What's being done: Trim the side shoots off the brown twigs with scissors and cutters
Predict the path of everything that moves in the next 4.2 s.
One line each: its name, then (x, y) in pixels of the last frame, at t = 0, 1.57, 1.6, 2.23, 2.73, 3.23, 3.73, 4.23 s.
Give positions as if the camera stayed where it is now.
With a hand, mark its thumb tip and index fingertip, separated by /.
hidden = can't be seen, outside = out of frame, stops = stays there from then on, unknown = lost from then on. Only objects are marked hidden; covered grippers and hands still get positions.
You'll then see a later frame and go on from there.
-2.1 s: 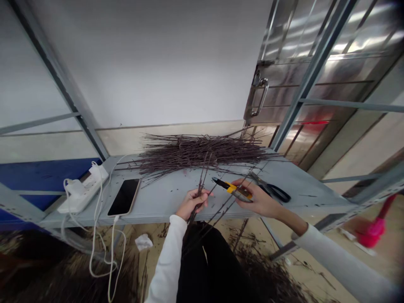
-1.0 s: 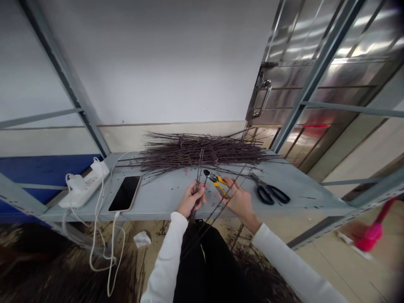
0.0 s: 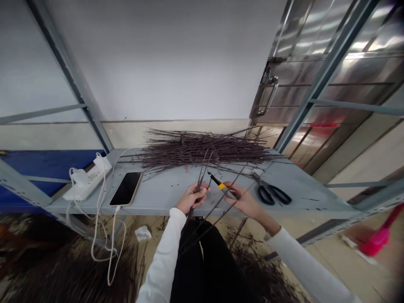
small bunch of brown twigs: (194, 201) (196, 202) (196, 202) (200, 201) (199, 202) (203, 203) (198, 206) (193, 192)
yellow-handled cutters: (223, 188) (338, 218) (342, 219) (231, 184) (224, 184) (229, 182) stops
dark-handled scissors: (270, 190) (270, 190) (270, 190) (270, 190) (270, 190) (267, 186) (278, 195) (275, 206)
left hand: (208, 189)/(208, 190) (210, 189)/(213, 191) (211, 190)/(213, 191) (216, 201)/(218, 199) (219, 207)/(221, 199) (221, 213)/(223, 205) (219, 199)/(222, 201) (209, 169)/(217, 177)

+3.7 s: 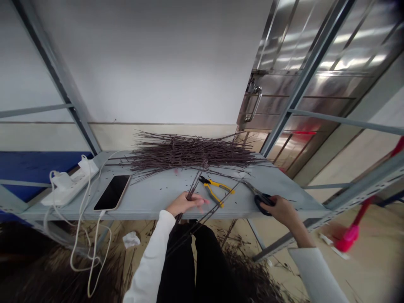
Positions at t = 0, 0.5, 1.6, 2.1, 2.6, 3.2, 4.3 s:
small bunch of brown twigs: (185, 209) (179, 195) (183, 195) (183, 197) (183, 200) (186, 200) (177, 206)
dark-handled scissors: (259, 197) (245, 204) (211, 188) (212, 191) (208, 192) (228, 192) (236, 184)
left hand: (205, 201)/(208, 204) (195, 172)/(203, 180) (197, 178)/(195, 175) (194, 185)/(194, 187) (196, 198)/(194, 194) (195, 191)/(194, 188) (186, 203)/(187, 204)
right hand: (262, 202)/(269, 201) (225, 198)/(223, 196) (197, 190)/(207, 190) (196, 197)/(206, 193) (193, 197)/(204, 192) (216, 192)/(221, 197) (226, 195)/(227, 187)

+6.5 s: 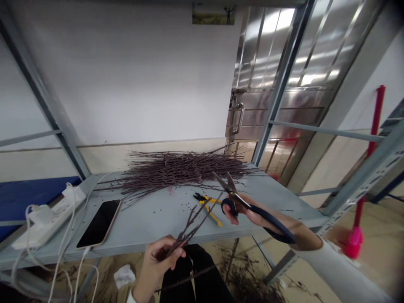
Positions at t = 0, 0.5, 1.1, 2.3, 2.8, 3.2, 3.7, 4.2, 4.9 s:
small bunch of brown twigs: (173, 248) (175, 251) (178, 247) (197, 222) (203, 227) (197, 228) (189, 229) (190, 230) (190, 235)
dark-handled scissors: (239, 202) (242, 206) (244, 211) (245, 205) (255, 210) (254, 214) (248, 217) (246, 216) (244, 216)
left hand: (182, 248)/(184, 249) (183, 250)/(185, 254) (187, 245)/(189, 248) (214, 202)/(215, 196) (220, 213)/(222, 205) (213, 211)/(217, 208) (211, 212)/(215, 208) (208, 214)/(212, 215) (207, 212)/(210, 207)
right hand: (249, 215)/(229, 211) (242, 220)/(233, 213) (228, 210)/(244, 206) (231, 208)/(245, 206) (237, 212)/(250, 207) (236, 211)/(253, 208) (230, 215)/(236, 203) unknown

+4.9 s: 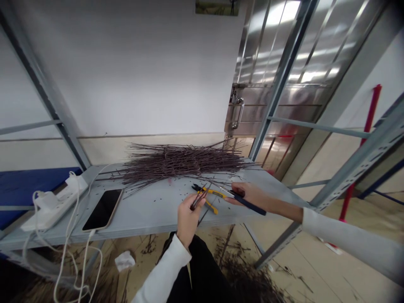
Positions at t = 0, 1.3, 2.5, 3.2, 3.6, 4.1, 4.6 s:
small bunch of brown twigs: (189, 219) (184, 220) (188, 216) (184, 212) (186, 209) (183, 213) (179, 211)
yellow-handled cutters: (209, 195) (209, 195) (209, 195) (209, 195) (211, 192) (208, 191) (210, 180)
dark-handled scissors: (237, 197) (247, 201) (250, 215) (254, 200) (252, 196) stops
left hand: (205, 199)/(207, 195) (201, 199)/(205, 199) (200, 199)/(207, 204) (194, 192)/(199, 196) (196, 192)/(202, 195) (196, 199)/(202, 203) (190, 197)/(196, 204)
right hand: (225, 201)/(239, 196) (233, 206)/(245, 201) (234, 223)/(246, 220) (254, 202)/(257, 202) (217, 206)/(217, 192) (211, 203)/(212, 193) (221, 210)/(211, 195)

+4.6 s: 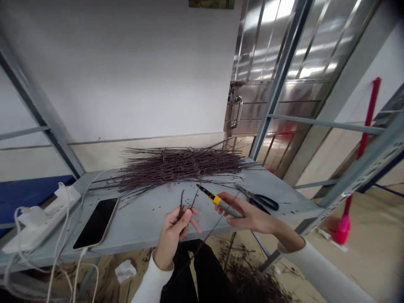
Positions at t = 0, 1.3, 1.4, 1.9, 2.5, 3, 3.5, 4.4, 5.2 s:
small bunch of brown twigs: (180, 225) (190, 230) (189, 229) (183, 228) (186, 230) (190, 230) (179, 226) (181, 226) (184, 230)
yellow-handled cutters: (219, 202) (216, 200) (217, 202) (223, 219) (222, 211) (214, 202) (231, 200) (223, 197) (230, 199)
left hand: (191, 208)/(199, 215) (204, 210)/(209, 220) (202, 209)/(206, 218) (196, 208)/(201, 217) (196, 210)/(199, 219) (199, 208)/(203, 217) (188, 206)/(194, 215) (191, 206)/(197, 214) (187, 202)/(185, 197)
right hand: (227, 221)/(215, 203) (222, 207)/(218, 196) (221, 214)/(216, 202) (233, 236)/(222, 230) (225, 226)/(218, 215) (214, 216)/(215, 205) (227, 204)/(223, 201) (223, 200)/(212, 202) (204, 208)/(198, 212)

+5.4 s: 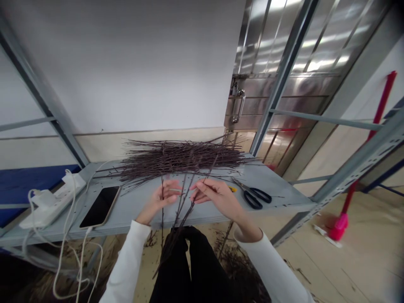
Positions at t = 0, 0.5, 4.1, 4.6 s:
small bunch of brown twigs: (179, 210) (189, 217) (194, 229) (194, 230)
dark-handled scissors: (251, 193) (251, 193) hidden (242, 209)
left hand: (178, 198)/(178, 186) (195, 211)/(195, 211) (194, 210)/(200, 212) (199, 211)/(203, 212)

